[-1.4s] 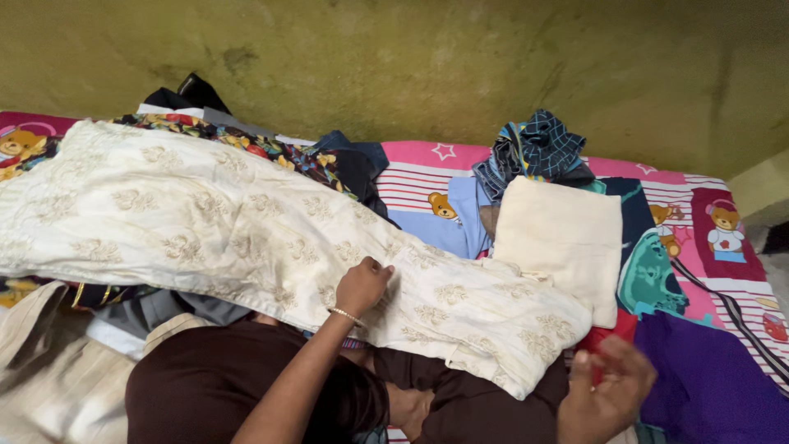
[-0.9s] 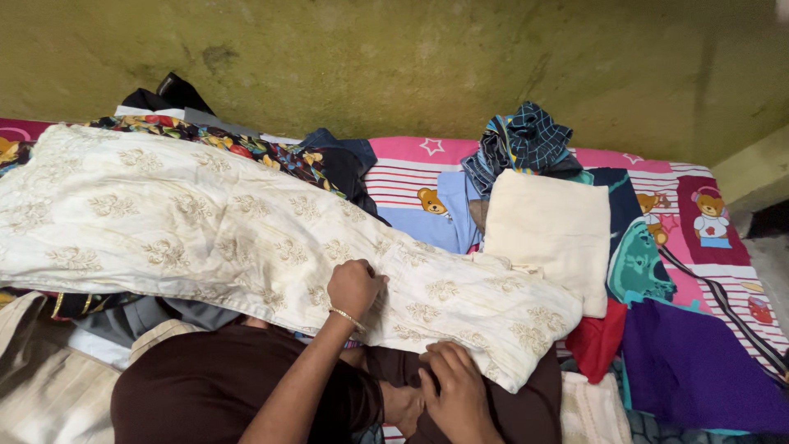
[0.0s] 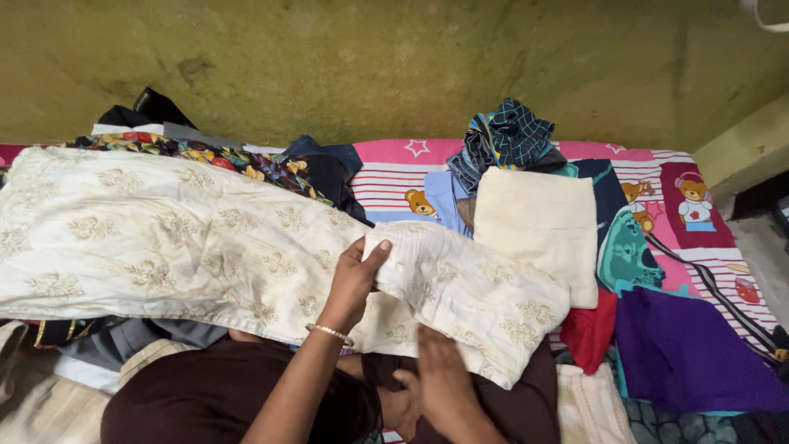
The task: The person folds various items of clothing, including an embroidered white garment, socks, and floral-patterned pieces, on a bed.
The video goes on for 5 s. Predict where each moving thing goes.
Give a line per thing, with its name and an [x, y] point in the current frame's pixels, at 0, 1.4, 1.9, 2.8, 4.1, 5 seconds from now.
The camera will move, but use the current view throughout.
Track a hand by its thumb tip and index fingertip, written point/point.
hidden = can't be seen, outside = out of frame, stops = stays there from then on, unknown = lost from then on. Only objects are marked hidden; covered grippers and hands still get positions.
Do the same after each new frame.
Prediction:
white embroidered garment: [265, 253] [266, 256] [243, 256] [182, 253] [227, 259] [277, 270]
left hand: [387, 244]/[389, 247] [464, 350]/[465, 304] [396, 307]/[405, 280] [333, 321]/[309, 318] [365, 280]/[330, 248] [375, 271]/[363, 247]
right hand: [397, 370]/[419, 327] [577, 262]/[582, 250] [476, 214]/[492, 204] [385, 342]/[359, 329] [421, 266]/[425, 245] [440, 268]/[458, 221]

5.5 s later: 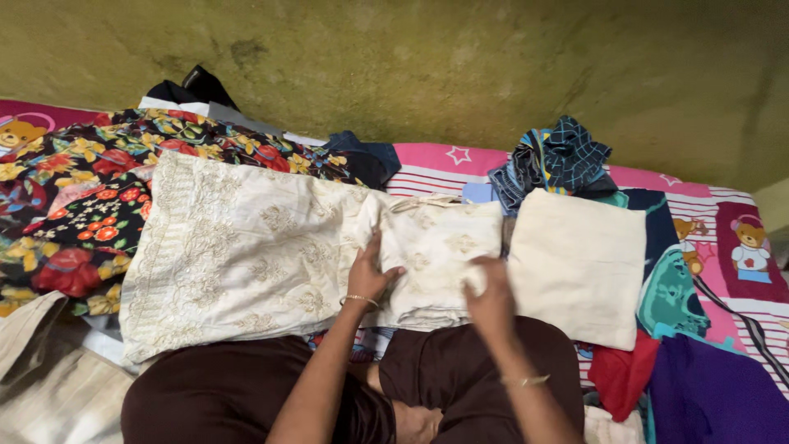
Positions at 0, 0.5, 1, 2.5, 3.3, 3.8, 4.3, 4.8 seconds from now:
white embroidered garment: [314, 257] [314, 253] [323, 253] [365, 254] [307, 254] stops
plain cream folded cloth: [577, 268] [577, 268] [577, 268] [577, 268] [602, 272] [643, 286] [461, 270] [462, 258]
left hand: [403, 271]/[377, 230] [390, 261]/[385, 227] [405, 271]/[388, 238] [455, 288]/[446, 247] [476, 326]/[493, 300] [472, 325]/[482, 309] [376, 243]/[413, 249] [413, 253]/[420, 229]
right hand: [465, 284]/[472, 264] [465, 287]/[498, 276] [490, 271]/[502, 253] [519, 267]/[535, 252] [521, 219]/[578, 216] [692, 258]/[703, 238] [404, 241]/[430, 212] [492, 268]/[534, 249]

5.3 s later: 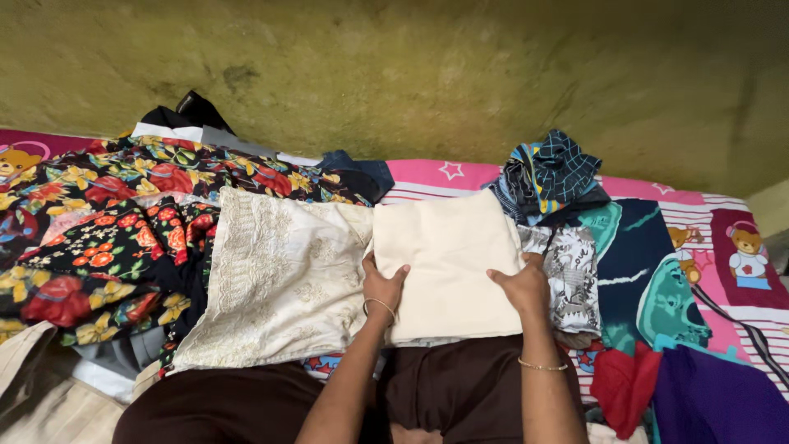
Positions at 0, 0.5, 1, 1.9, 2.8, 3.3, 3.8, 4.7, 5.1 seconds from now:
plain cream folded cloth: [446, 269] [457, 246] [445, 273] [382, 278] stops
pink and beige striped folded cloth: [613, 437] [613, 437] [613, 437] outside [570, 336] [446, 273] [441, 277] stops
left hand: [405, 268]/[372, 252] [391, 243]/[395, 227] [401, 295]/[380, 248] [437, 343]/[438, 305] [385, 282]/[415, 282] [428, 319]/[422, 299] [268, 277]/[204, 246] [229, 276]/[205, 278] [256, 273]/[212, 269]
right hand: [491, 275]/[532, 258] [506, 256]/[519, 242] [493, 286]/[504, 272] outside [577, 324]/[587, 276] [455, 286]/[484, 253] [480, 272]/[531, 257] [478, 280]/[487, 263] [478, 280]/[489, 264]

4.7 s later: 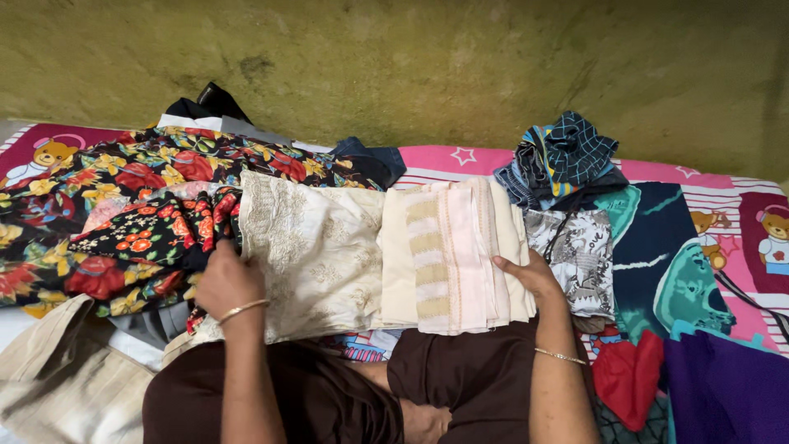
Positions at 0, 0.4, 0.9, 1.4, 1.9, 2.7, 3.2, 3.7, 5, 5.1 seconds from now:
white embroidered garment: [314, 259] [316, 261] [317, 261] [324, 266] [436, 237] [466, 261] [453, 272] [453, 272] [462, 259] [466, 264]
left hand: [252, 257]/[229, 258] [278, 254]/[236, 250] [283, 279]/[257, 275] [303, 251]/[300, 244] [489, 247]/[481, 198] [505, 375]/[519, 337] [485, 401]/[506, 343] [432, 312]/[404, 278] [375, 269]/[378, 269] [354, 264]/[357, 264]
right hand: [495, 262]/[504, 246] [496, 262]/[506, 247] [494, 262]/[506, 249] [452, 265]/[444, 245] [524, 232]/[507, 239] [433, 291]/[435, 254] [481, 212]/[502, 191] [509, 242]/[524, 223] [508, 273]/[504, 264] [520, 278]/[510, 271]

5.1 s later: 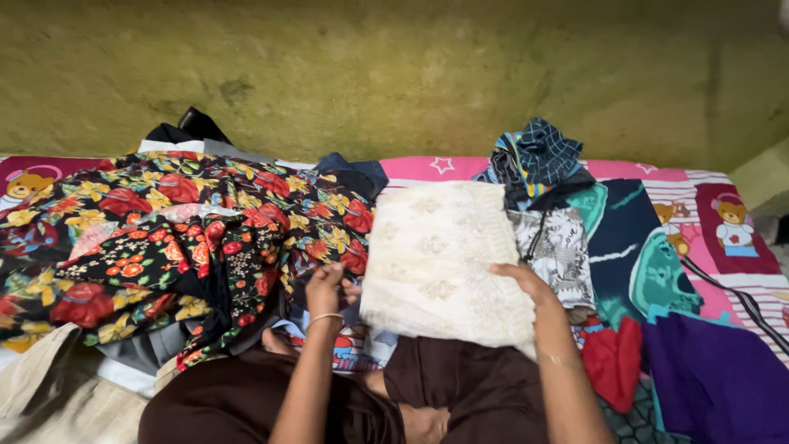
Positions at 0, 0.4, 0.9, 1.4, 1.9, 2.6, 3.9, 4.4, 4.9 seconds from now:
white embroidered garment: [444, 261] [580, 264] [718, 216] [546, 238] stops
light grey ankle sock: hidden [418, 297] [418, 297] [418, 297] [400, 303] [381, 301] [366, 272] [373, 267] [392, 260]
left hand: [337, 269]/[341, 269] [337, 263]/[339, 263] [405, 308]/[407, 305] [391, 325]/[381, 296] [377, 316]/[386, 301] [357, 301]/[352, 279] [356, 268]/[353, 263] [367, 263]/[358, 259] [383, 284]/[390, 282]
right hand: [494, 269]/[486, 265] [618, 315]/[614, 290] [658, 204]/[655, 192] [573, 220]/[570, 219] [416, 308]/[408, 279] [401, 290]/[400, 294] [371, 266]/[373, 247] [392, 262]/[398, 253] [413, 240]/[430, 214]

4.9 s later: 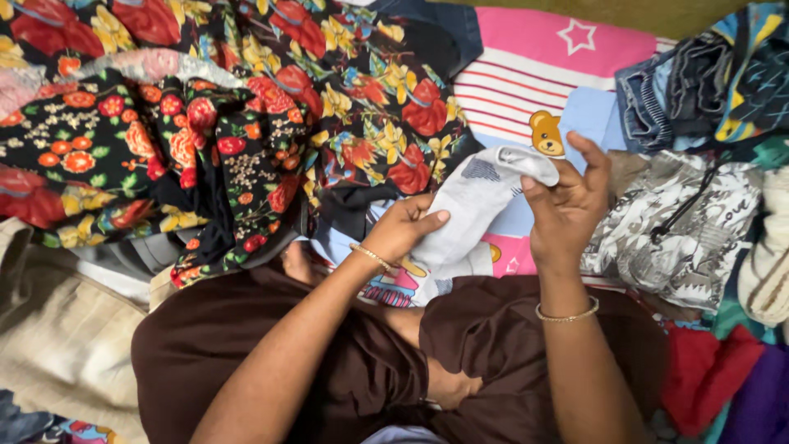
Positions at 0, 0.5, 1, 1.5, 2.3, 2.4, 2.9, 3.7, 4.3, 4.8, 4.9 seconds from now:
light grey ankle sock: [478, 197] [455, 200] [422, 186] [420, 205] [420, 187] [424, 187] [428, 187] [433, 224] [429, 198] [445, 222] [444, 231]
light grey ankle sock: [456, 271] [456, 271] [456, 271] [455, 250] [505, 188] [504, 189] [450, 208] [463, 218] [455, 205] [475, 178] [440, 187]
left hand: [448, 216]/[456, 210] [439, 202]/[452, 196] [394, 194]/[403, 190] [423, 196]/[409, 209] [406, 181]/[409, 163] [411, 183]/[415, 176] [444, 217]/[432, 178] [431, 196]/[448, 186] [448, 216]/[423, 162] [432, 222]/[435, 177] [432, 210]/[418, 166]
right hand: [524, 178]/[569, 142] [482, 209]/[481, 194] [467, 243]/[473, 229] [472, 209]/[472, 206] [547, 175]/[555, 159] [541, 177]/[552, 159] [454, 206]/[453, 185] [480, 194]/[497, 190] [460, 223]/[473, 176] [503, 185]/[513, 174] [477, 203]/[484, 196]

